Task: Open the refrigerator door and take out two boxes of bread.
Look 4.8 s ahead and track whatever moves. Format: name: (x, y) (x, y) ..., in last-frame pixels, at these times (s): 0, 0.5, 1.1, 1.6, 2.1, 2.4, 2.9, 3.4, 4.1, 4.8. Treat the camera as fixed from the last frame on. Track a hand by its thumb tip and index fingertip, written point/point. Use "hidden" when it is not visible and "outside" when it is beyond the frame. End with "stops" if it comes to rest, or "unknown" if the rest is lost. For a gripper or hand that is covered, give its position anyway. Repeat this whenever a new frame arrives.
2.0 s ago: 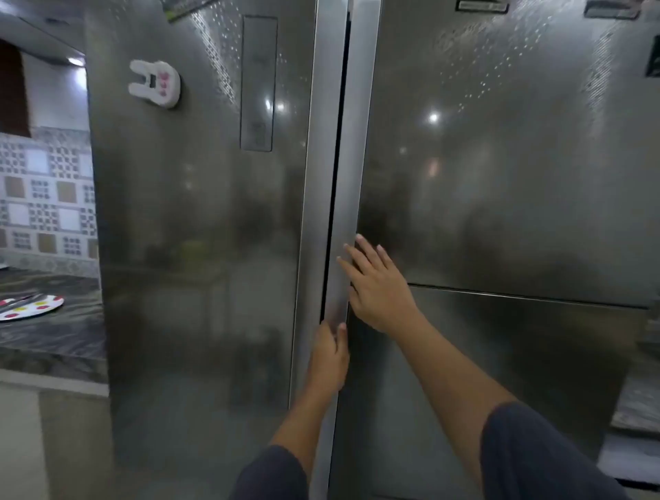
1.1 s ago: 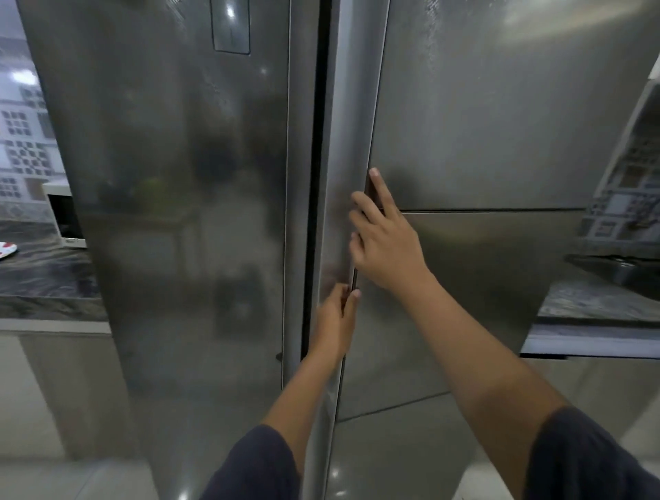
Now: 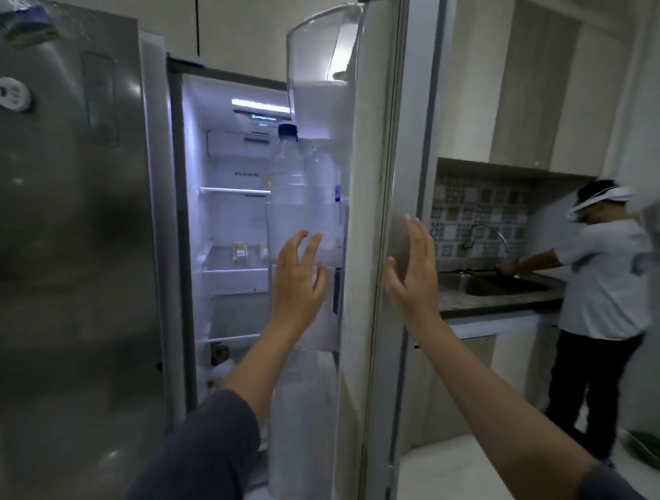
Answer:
steel refrigerator door: (351, 299) (394, 293) (415, 291) (433, 299) (378, 306) stops
left hand: (321, 262)/(317, 234) (425, 250)/(421, 213) (467, 247)/(455, 213) (447, 262)/(450, 230) (278, 254)/(276, 233) (237, 242)/(228, 228) (235, 245)/(227, 246) (249, 254)/(239, 255) (249, 255)/(241, 252) (251, 261)/(240, 254)
right hand: (390, 256)/(405, 214) (451, 256)/(489, 225) (494, 260)/(514, 238) (484, 267)/(509, 240) (293, 253)/(296, 228) (262, 242)/(263, 223) (269, 247)/(278, 241) (263, 253)/(276, 253) (269, 254)/(272, 250) (279, 257)/(282, 250)

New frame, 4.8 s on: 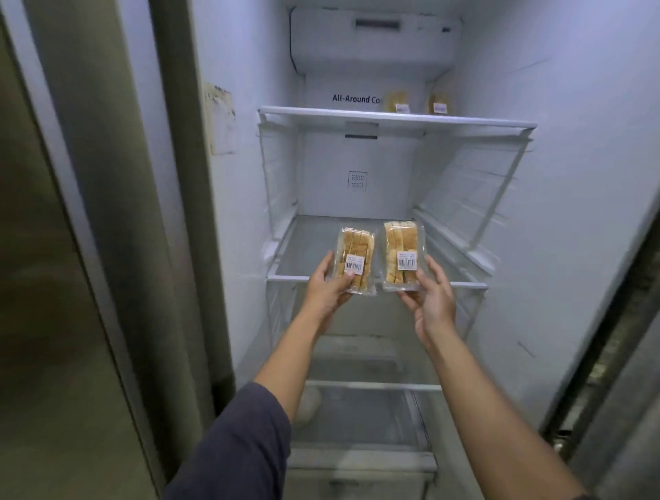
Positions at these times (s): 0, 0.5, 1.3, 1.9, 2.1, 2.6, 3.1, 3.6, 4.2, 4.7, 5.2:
clear plastic bread box: (355, 260) outside hidden outside outside outside outside (6, 185) (5, 183) outside outside
clear plastic bread box: (403, 255) outside outside outside outside outside (40, 185) (54, 188) (51, 187) stops
sliced sandwich bread: (355, 259) outside hidden outside outside outside outside (5, 184) (4, 183) outside outside
left hand: (354, 276)/(333, 254) outside/(200, 499) unknown
right hand: (416, 274)/(423, 256) outside outside outside outside outside (44, 191)/(54, 186) (59, 193)/(67, 197) (58, 196)/(62, 198) (11, 199)/(32, 195) outside

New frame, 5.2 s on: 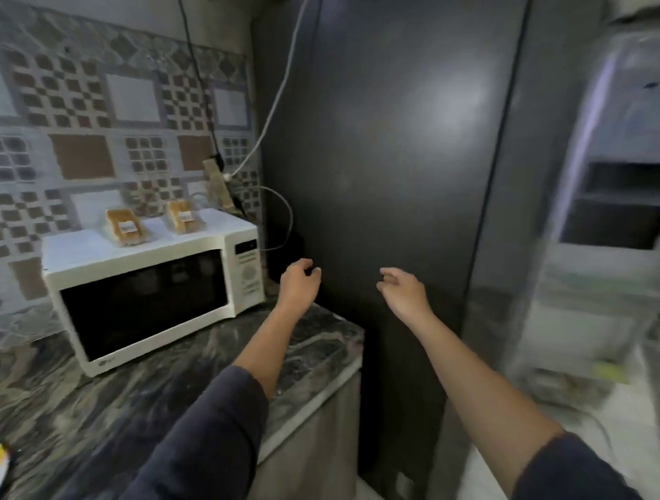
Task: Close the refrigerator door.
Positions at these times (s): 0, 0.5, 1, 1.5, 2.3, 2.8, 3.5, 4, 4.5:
steel refrigerator door: (598, 211) (598, 211) (598, 211) (598, 211) (605, 209) (605, 220) (655, 217) (649, 188) (626, 165)
left hand: (318, 267)/(312, 261) outside outside outside outside outside outside outside outside
right hand: (380, 282)/(380, 269) outside outside outside outside outside outside outside outside

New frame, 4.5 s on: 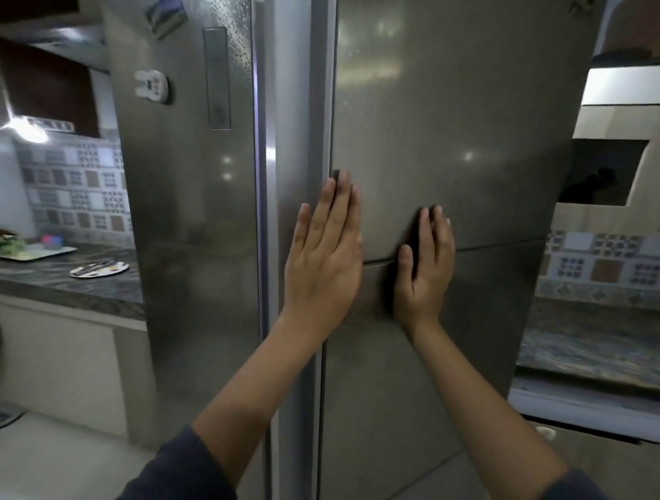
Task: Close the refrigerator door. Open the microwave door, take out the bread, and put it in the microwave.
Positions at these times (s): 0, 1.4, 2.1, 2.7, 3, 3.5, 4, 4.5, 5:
steel refrigerator door: (428, 263) (404, 234) (330, 242) hidden hidden hidden hidden hidden hidden
left hand: (352, 229)/(346, 184) (337, 234)/(327, 204) (143, 300)/(128, 280) outside outside (101, 232)/(99, 229) (180, 239)/(184, 240) (201, 247)/(196, 251) (199, 247)/(195, 252)
right hand: (411, 241)/(426, 210) (364, 242)/(387, 207) (211, 298)/(221, 273) (43, 273)/(53, 266) (68, 252)/(75, 250) (152, 226)/(158, 227) (201, 225)/(210, 221) (210, 232)/(214, 228) (212, 232)/(215, 228)

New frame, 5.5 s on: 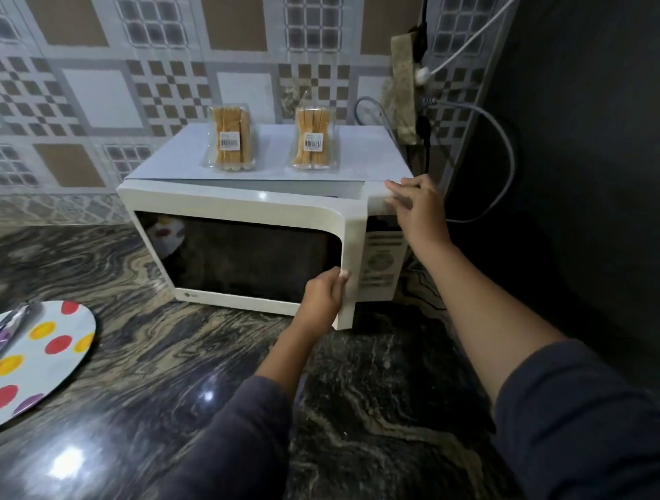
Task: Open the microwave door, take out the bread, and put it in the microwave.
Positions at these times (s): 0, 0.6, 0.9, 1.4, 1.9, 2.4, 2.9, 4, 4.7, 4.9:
clear plastic bread box: (231, 137) (231, 137) (231, 137) (231, 137) (231, 137) (231, 137) (231, 137) (244, 137) (215, 175) (209, 238)
clear plastic bread box: (313, 137) (313, 137) (313, 137) (313, 137) (313, 137) (313, 137) hidden (293, 135) (289, 172) (285, 235)
sliced sandwich bread: (231, 136) (231, 136) (231, 136) (231, 136) (231, 136) (231, 136) (231, 136) (244, 135) (211, 174) (203, 239)
white microwave door with dark window: (247, 255) (215, 299) (167, 341) (114, 353) (90, 352) (51, 341) stops
left hand: (344, 271)/(339, 294) (267, 386)/(279, 405) (156, 455)/(178, 436) outside/(10, 489) outside outside (106, 129)/(109, 106) (259, 153)/(238, 147) (222, 205)/(200, 171) (215, 269)/(186, 228)
right hand: (391, 200)/(390, 183) (311, 253)/(306, 228) (141, 439)/(113, 395) outside outside outside (243, 135)/(239, 117) (295, 154)/(309, 137) (293, 200)/(315, 166) (289, 267)/(316, 228)

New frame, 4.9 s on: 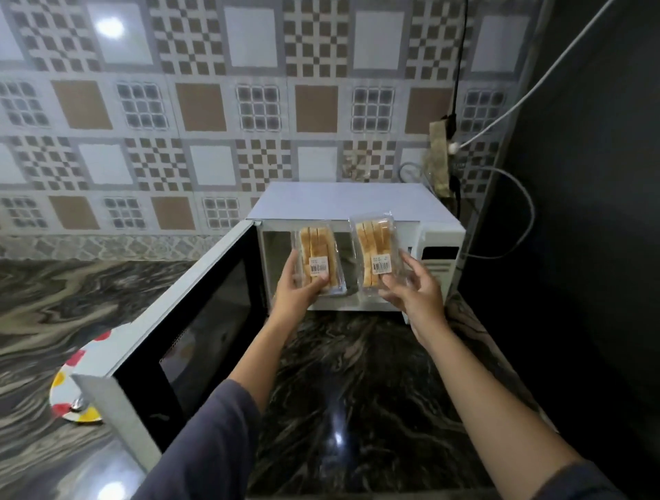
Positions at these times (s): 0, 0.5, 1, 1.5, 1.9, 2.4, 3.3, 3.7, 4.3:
clear plastic bread box: (318, 259) (325, 373) (330, 373) (330, 371) (329, 371) (327, 370) (327, 360) (326, 365) (319, 367)
clear plastic bread box: (376, 256) (390, 375) (397, 371) stops
sliced sandwich bread: (318, 258) (325, 373) (330, 371) (329, 371) (329, 371) (329, 371) (327, 370) (331, 375) (362, 368)
left hand: (328, 278)/(301, 251) (333, 398)/(313, 364) (337, 391)/(311, 360) (312, 403)/(309, 391) (316, 414)/(307, 391) (317, 410)/(308, 398) (314, 288)/(325, 294) (314, 301)/(325, 306) (307, 315)/(316, 306)
right hand: (384, 277)/(399, 251) (396, 402)/(410, 376) (403, 390)/(416, 374) (338, 407)/(333, 396) (331, 409)/(330, 411) (328, 381)/(323, 385) (324, 336)/(345, 332) (311, 351)/(332, 342) (352, 348)/(362, 349)

